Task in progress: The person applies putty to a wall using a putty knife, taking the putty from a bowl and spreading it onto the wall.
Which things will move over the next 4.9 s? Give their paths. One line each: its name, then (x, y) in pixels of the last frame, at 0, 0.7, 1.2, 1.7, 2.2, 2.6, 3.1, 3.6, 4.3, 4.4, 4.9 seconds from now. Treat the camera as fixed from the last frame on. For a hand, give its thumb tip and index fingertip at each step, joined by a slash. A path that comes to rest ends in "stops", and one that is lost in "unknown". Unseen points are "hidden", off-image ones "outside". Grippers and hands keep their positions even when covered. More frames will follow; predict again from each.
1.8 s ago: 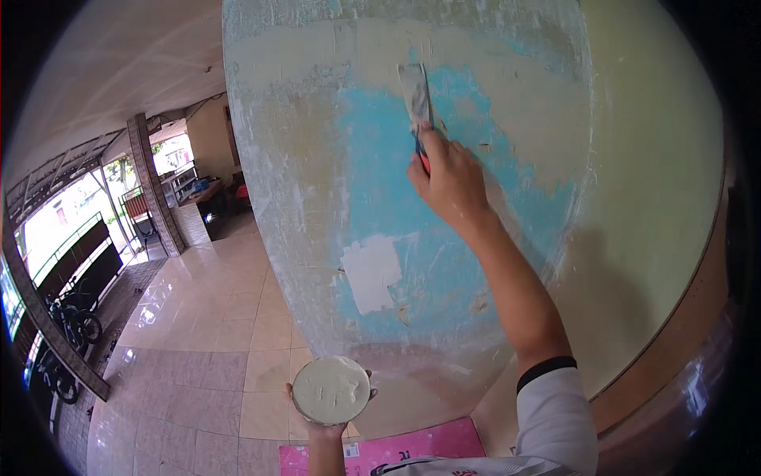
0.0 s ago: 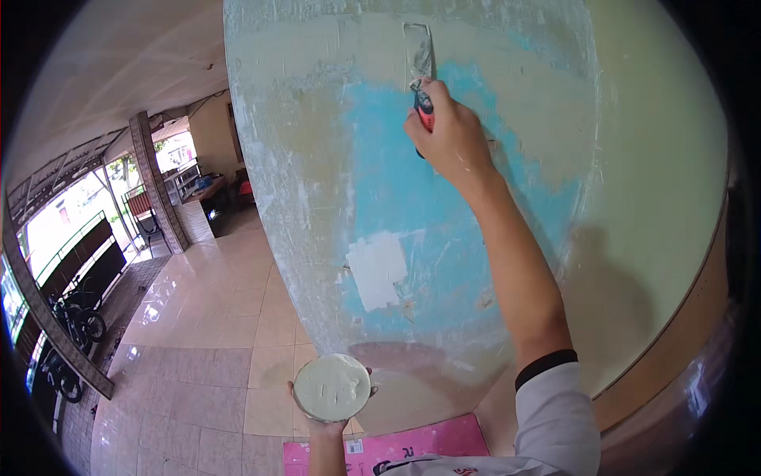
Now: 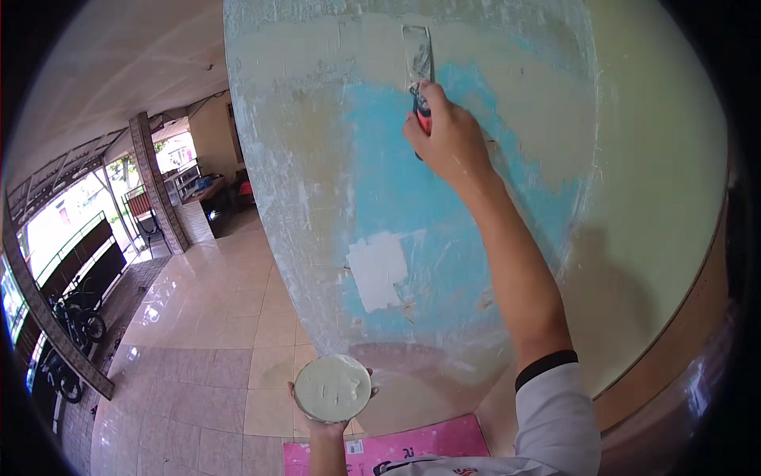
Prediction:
putty knife with red and black handle: (420, 82) (411, 152) (402, 158) (418, 154) (415, 138) (415, 88) (429, 91) (432, 86) (403, 148) (402, 173) (394, 172)
right hand: (415, 125)/(425, 99) (409, 185)/(418, 158) (399, 192)/(407, 159) (410, 188)/(421, 161) (406, 174)/(418, 151) (405, 132)/(418, 109) (415, 131)/(428, 105) (416, 127)/(432, 102) (393, 182)/(406, 153) (393, 202)/(404, 173) (386, 200)/(398, 172)

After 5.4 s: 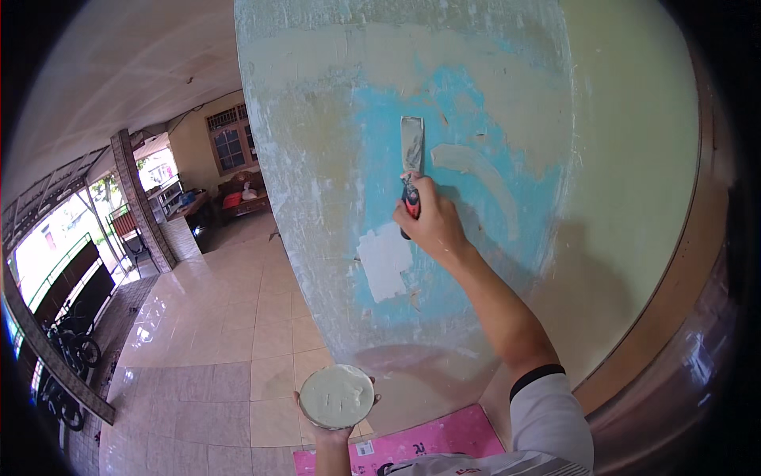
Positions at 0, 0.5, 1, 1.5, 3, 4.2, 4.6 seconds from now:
putty knife with red and black handle: (411, 171) (403, 185) (418, 350) (434, 363) (445, 375) (456, 368) (450, 361)
round bowl of putty: (337, 396) (338, 398) (350, 393) (361, 397) (393, 393) (396, 394) (399, 390)
left hand: (293, 395)/(331, 368) (293, 395)/(334, 369) (297, 384)/(346, 357) (310, 386)/(355, 360) (342, 401)/(371, 369) (346, 398)/(377, 367) (349, 393)/(378, 364)
right hand: (401, 196)/(413, 171) (398, 218)/(406, 187) (437, 354)/(430, 344) (449, 365)/(445, 356) (472, 373)/(455, 368) (480, 361)/(463, 362) (476, 361)/(460, 352)

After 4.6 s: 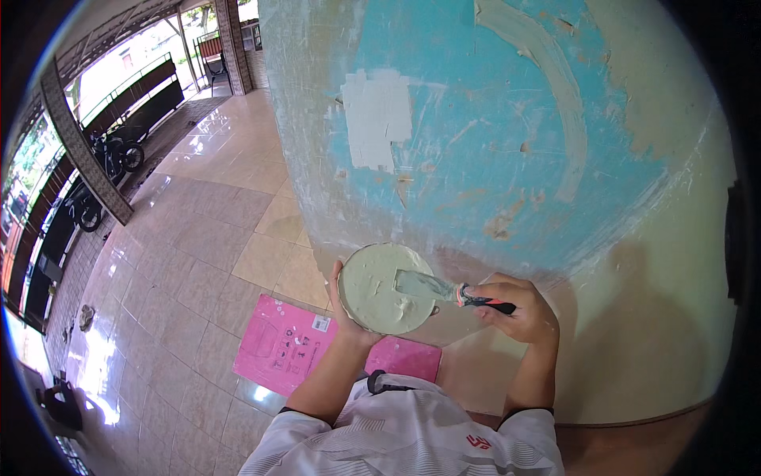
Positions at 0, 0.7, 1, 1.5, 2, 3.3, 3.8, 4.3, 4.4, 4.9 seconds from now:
putty knife with red and black handle: (453, 293) (467, 272) (457, 267) (571, 145) (613, 49) (586, 98) (579, 95) (562, 92) (565, 105) (557, 100)
round bowl of putty: (386, 289) (389, 282) (388, 281) (382, 277) (373, 274) (364, 272) (365, 278) (358, 283) stops
left hand: (336, 263)/(383, 250) (335, 254)/(383, 241) (335, 256)/(384, 243) (329, 251)/(392, 237) (325, 251)/(382, 239) (319, 252)/(375, 241) (321, 258)/(373, 246) (316, 264)/(366, 250) stops
right hand: (476, 312)/(468, 291) (489, 288)/(480, 266) (490, 272)/(462, 271) (546, 208)/(584, 159) (591, 101)/(627, 66) (560, 137)/(593, 101) (558, 128)/(591, 94) (543, 125)/(573, 91) (538, 138)/(571, 103) (536, 134)/(570, 97)

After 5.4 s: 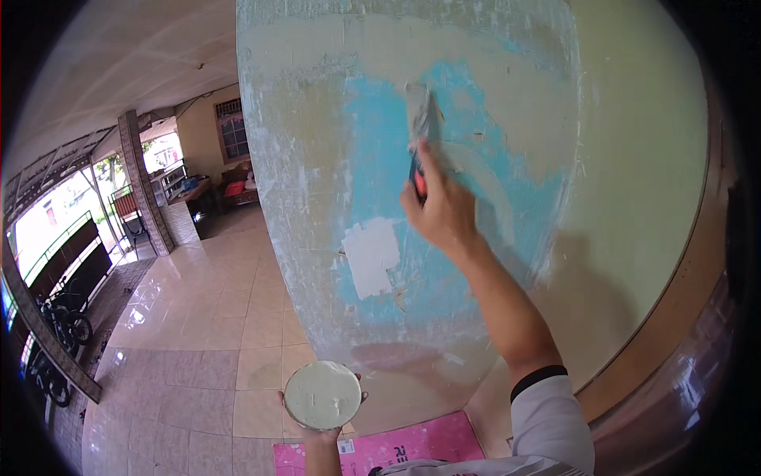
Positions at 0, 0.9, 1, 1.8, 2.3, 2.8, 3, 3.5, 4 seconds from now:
putty knife with red and black handle: (419, 139) (404, 141) (406, 154) (396, 108) (411, 111) (406, 108) (401, 153) (396, 160) (385, 162)
right hand: (407, 178)/(422, 132) (402, 177)/(413, 135) (401, 190)/(413, 146) (389, 147)/(400, 106) (400, 148)/(417, 110) (394, 144)/(411, 104) (390, 187)/(404, 144) (383, 196)/(396, 155) (374, 196)/(389, 155)

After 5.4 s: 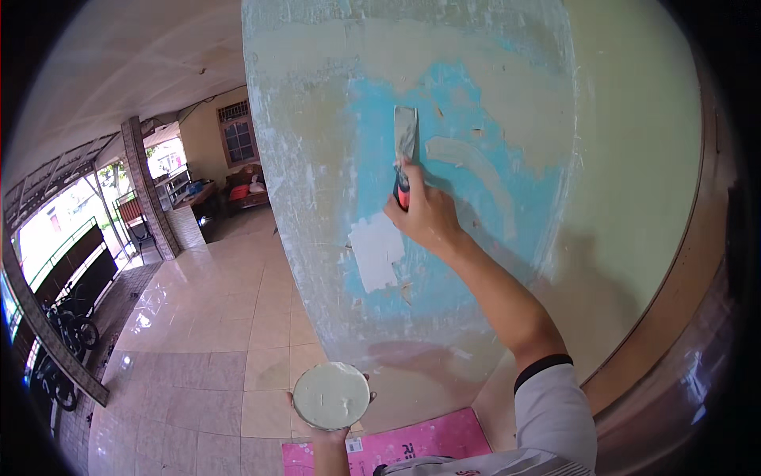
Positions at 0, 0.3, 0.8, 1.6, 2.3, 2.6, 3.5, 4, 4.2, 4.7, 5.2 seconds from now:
putty knife with red and black handle: (404, 159) (414, 107) (406, 104) (408, 119) (420, 123) (420, 105) (400, 145) (394, 133) (396, 95) (399, 113) (401, 120)
round bowl of putty: (332, 395) (332, 395) (333, 393) (336, 396) (336, 396) (334, 396) (333, 398) (333, 397) (335, 396) (341, 394) (350, 390)
right hand: (388, 194)/(403, 156) (399, 145)/(416, 111) (394, 146)/(411, 110) (390, 172)/(404, 136) (403, 157)/(422, 123) (402, 145)/(421, 112) (386, 180)/(400, 144) (382, 169)/(395, 130) (379, 138)/(395, 103) (384, 153)/(399, 119) (389, 160)/(401, 125)

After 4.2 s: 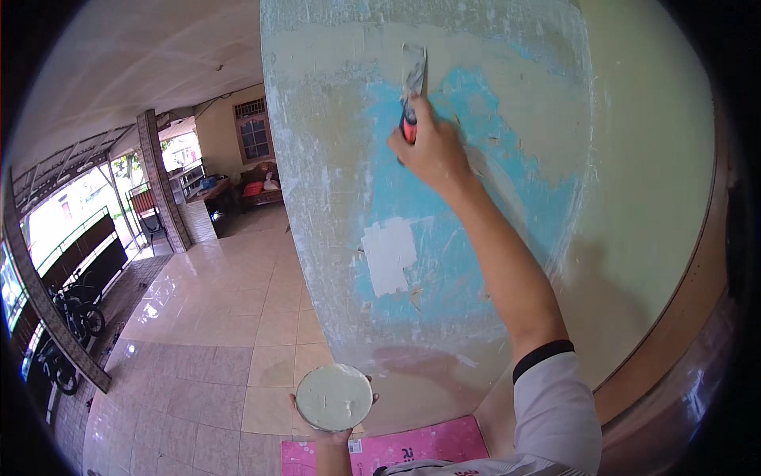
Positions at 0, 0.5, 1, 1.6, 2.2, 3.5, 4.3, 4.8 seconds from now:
putty knife with red and black handle: (411, 96) (414, 115) (415, 121) (426, 159) (423, 222) (465, 354) (461, 375) (460, 368)
round bowl of putty: (335, 397) (341, 395) (351, 392) (364, 392) (395, 395) (404, 393) (407, 386) (406, 386)
right hand: (394, 138)/(411, 104) (398, 154)/(414, 120) (402, 162)/(416, 126) (420, 189)/(431, 152) (430, 262)/(431, 226) (480, 359)/(472, 347) (481, 374)/(467, 367) (479, 370)/(466, 363)

